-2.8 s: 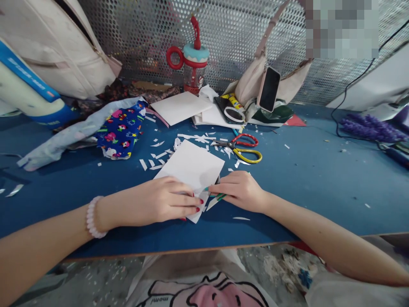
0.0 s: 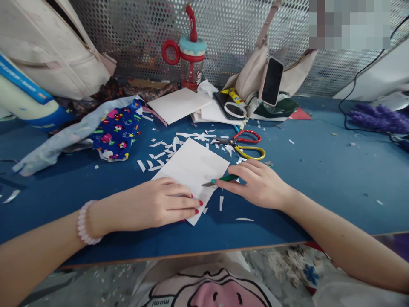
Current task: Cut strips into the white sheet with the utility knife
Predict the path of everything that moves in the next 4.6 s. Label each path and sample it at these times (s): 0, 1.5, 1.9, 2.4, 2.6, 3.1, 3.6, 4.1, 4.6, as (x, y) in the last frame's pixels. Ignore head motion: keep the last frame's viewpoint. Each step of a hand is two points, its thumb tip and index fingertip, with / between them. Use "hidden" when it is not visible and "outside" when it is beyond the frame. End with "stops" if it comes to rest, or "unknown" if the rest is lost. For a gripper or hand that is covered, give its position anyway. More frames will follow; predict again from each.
right hand: (222, 184)/(217, 179) (223, 180)/(220, 176) (222, 183)/(222, 178) (225, 180)/(219, 177) (224, 182)/(218, 178) (222, 183)/(220, 179) (222, 182)/(220, 178) (224, 181)/(218, 178) (229, 178)/(217, 178)

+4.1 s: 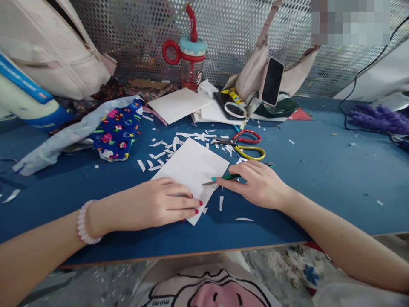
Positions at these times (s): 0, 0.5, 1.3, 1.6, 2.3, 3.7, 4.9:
right hand: (224, 181)/(218, 178) (229, 178)/(217, 178) (226, 181)/(217, 180) (226, 180)/(218, 179) (231, 178)/(216, 177) stops

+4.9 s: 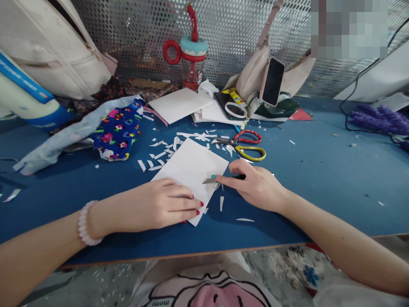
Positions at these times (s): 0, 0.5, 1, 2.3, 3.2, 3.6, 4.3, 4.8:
left hand: (189, 216)/(199, 212) (189, 217)/(199, 213) (189, 217)/(199, 213) (186, 217)/(196, 217) (182, 213)/(193, 215) stops

